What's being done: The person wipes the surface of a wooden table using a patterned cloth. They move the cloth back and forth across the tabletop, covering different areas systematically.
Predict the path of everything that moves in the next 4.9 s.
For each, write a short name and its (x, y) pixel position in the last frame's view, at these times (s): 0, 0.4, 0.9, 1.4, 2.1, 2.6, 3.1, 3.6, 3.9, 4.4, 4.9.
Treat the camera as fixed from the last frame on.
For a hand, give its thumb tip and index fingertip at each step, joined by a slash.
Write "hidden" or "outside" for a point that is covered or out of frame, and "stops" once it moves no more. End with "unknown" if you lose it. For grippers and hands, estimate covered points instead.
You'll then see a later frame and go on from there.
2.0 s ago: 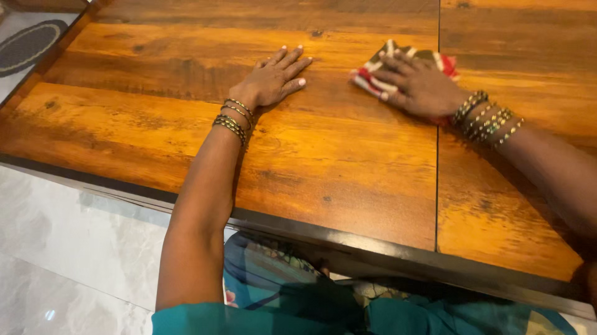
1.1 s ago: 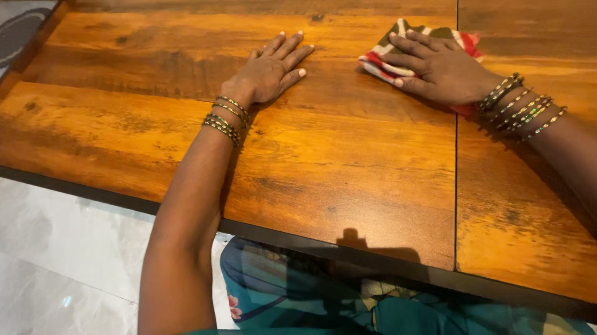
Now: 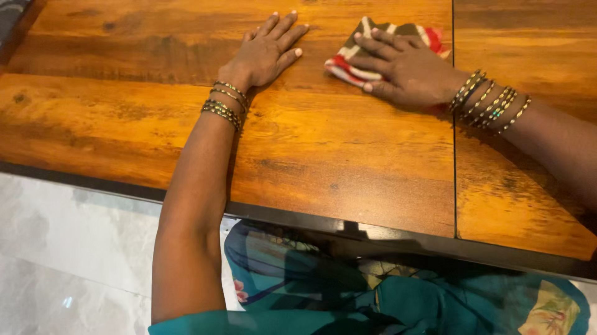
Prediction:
olive, red and cream patterned cloth: (384, 54) (325, 168) (412, 31) (455, 195) (446, 174) (431, 159) (432, 155) (465, 192) (468, 189) (459, 190) (453, 193)
left hand: (300, 53)/(305, 24) (301, 55)/(305, 27) (346, 96)/(323, 53) (338, 220)/(342, 159) (327, 188)/(323, 154) (312, 172)/(297, 172) (285, 148)/(274, 166) (262, 188)/(251, 191) (271, 211)/(238, 221) (283, 204)/(247, 214) (289, 206)/(257, 204)
right hand: (365, 89)/(349, 62) (332, 221)/(294, 201) (394, 62)/(376, 35) (466, 246)/(419, 219) (439, 216)/(405, 181) (423, 189)/(393, 159) (425, 187)/(399, 156) (472, 234)/(436, 218) (478, 239)/(441, 213) (463, 242)/(426, 217) (462, 245)/(421, 218)

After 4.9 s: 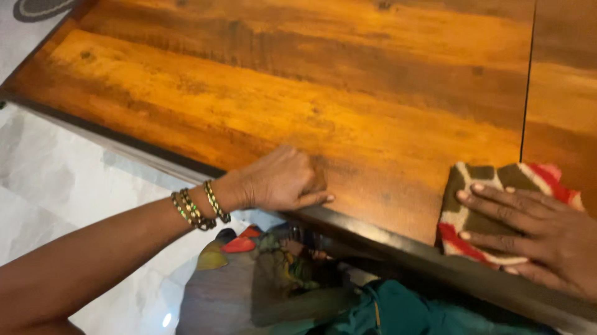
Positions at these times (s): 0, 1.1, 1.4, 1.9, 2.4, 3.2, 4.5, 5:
olive, red and cream patterned cloth: (506, 216) outside (396, 15) (395, 132) (426, 99) (488, 60) (394, 161) (389, 156)
left hand: (330, 199)/(298, 192) (307, 178)/(330, 170) (318, 191)/(345, 178) (400, 244)/(440, 230) (361, 213)/(394, 203) (347, 202)/(365, 194) (355, 199)/(383, 173) (367, 166)/(386, 134)
right hand: (507, 270)/(466, 235) outside (383, 45)/(369, 27) (404, 171)/(375, 152) (419, 141)/(395, 117) (468, 94)/(447, 66) (398, 201)/(366, 173) (396, 199)/(375, 195)

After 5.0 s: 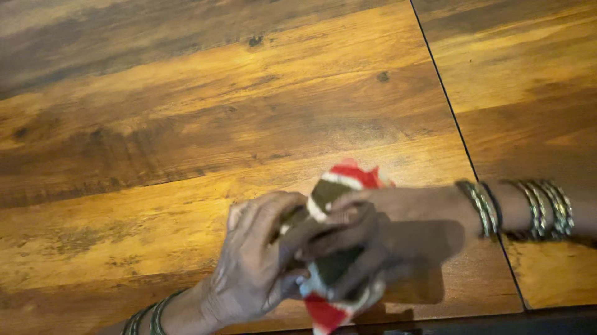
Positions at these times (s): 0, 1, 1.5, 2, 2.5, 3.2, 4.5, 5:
olive, red and cream patterned cloth: (338, 242) (337, 244) (340, 248) (342, 181) (333, 191) (346, 171) (350, 120) (336, 178)
left hand: (317, 274)/(321, 219) (276, 229)/(270, 158) (267, 236)/(265, 166) (267, 237)/(267, 169) (272, 238)/(268, 170) (270, 238)/(269, 170) (270, 232)/(265, 163) (269, 224)/(266, 158)
right hand: (371, 300)/(344, 301) (368, 292)/(331, 291) (345, 290)/(327, 298) (349, 234)/(312, 225) (339, 252)/(302, 225) (353, 225)/(313, 204) (363, 174)/(320, 150) (359, 232)/(320, 221)

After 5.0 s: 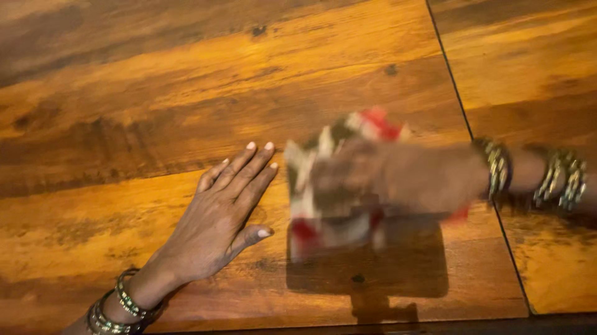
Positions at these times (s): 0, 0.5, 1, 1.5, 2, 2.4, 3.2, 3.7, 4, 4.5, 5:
olive, red and cream patterned cloth: (345, 184) (402, 70) (367, 174) (397, 109) (352, 195) (441, 170) (348, 218) (425, 28) (381, 101) (326, 127) (241, 230)
left hand: (275, 232)/(272, 163) (277, 232)/(272, 162) (278, 230)/(272, 159) (278, 232)/(273, 163) (279, 232)/(272, 160) (275, 231)/(272, 161) (269, 236)/(271, 161) (265, 239)/(262, 164) (206, 230)/(205, 166) (212, 234)/(193, 164) (195, 207)/(181, 142)
right hand: (369, 242)/(328, 229) (379, 114)/(335, 99) (402, 202)/(330, 181) (422, 153)/(390, 155) (376, 246)/(358, 247) (453, 177)/(436, 189) (360, 268)/(308, 242) (429, 41)/(414, 11) (362, 149)/(360, 133) (329, 167)/(301, 138) (261, 284)/(216, 266)

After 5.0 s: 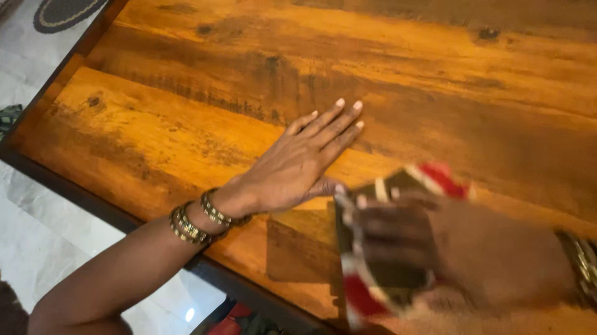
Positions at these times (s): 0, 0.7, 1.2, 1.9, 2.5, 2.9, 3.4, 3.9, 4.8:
olive, red and cream patterned cloth: (401, 240) (507, 86) (395, 281) (414, 209) (393, 280) (478, 97) (412, 214) (456, 120) (485, 84)
left hand: (351, 192)/(359, 120) (358, 201)/(359, 130) (353, 192)/(354, 135) (356, 202)/(357, 127) (360, 172)/(357, 127) (338, 116)/(345, 110) (336, 120)/(344, 117) (333, 111)/(341, 113) (313, 92)/(336, 87)
right hand: (410, 309)/(361, 263) (477, 116)/(455, 71) outside/(350, 302) (419, 263)/(380, 235) outside/(349, 301) (452, 128)/(437, 76) (412, 269)/(360, 225) (430, 153)/(415, 131) (462, 112)/(444, 89)

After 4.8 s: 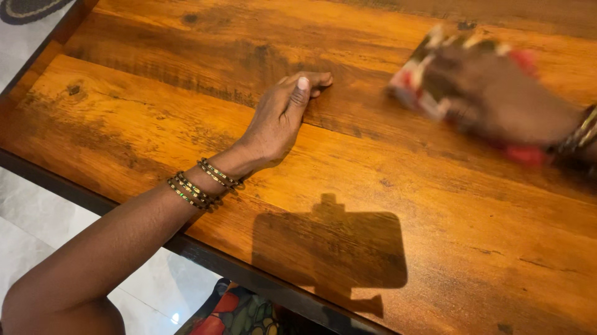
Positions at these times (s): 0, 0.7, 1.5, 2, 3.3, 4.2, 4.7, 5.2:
olive, red and cream patterned cloth: (463, 82) (494, 53) (385, 229) (502, 54) (348, 213) (340, 98) (310, 147) (398, 21)
left hand: (306, 81)/(327, 80) (285, 73)/(317, 67) (289, 72)/(318, 71) (301, 75)/(316, 86) (291, 47)/(321, 77) (247, 23)/(302, 38) (249, 30)/(313, 51) (215, 31)/(276, 13)
right hand: (442, 108)/(425, 87) (469, 62)/(451, 46) (393, 278)/(339, 241) (470, 67)/(459, 30) (329, 263)/(303, 245) (328, 144)/(310, 96) (320, 199)/(275, 168) (374, 39)/(370, 10)

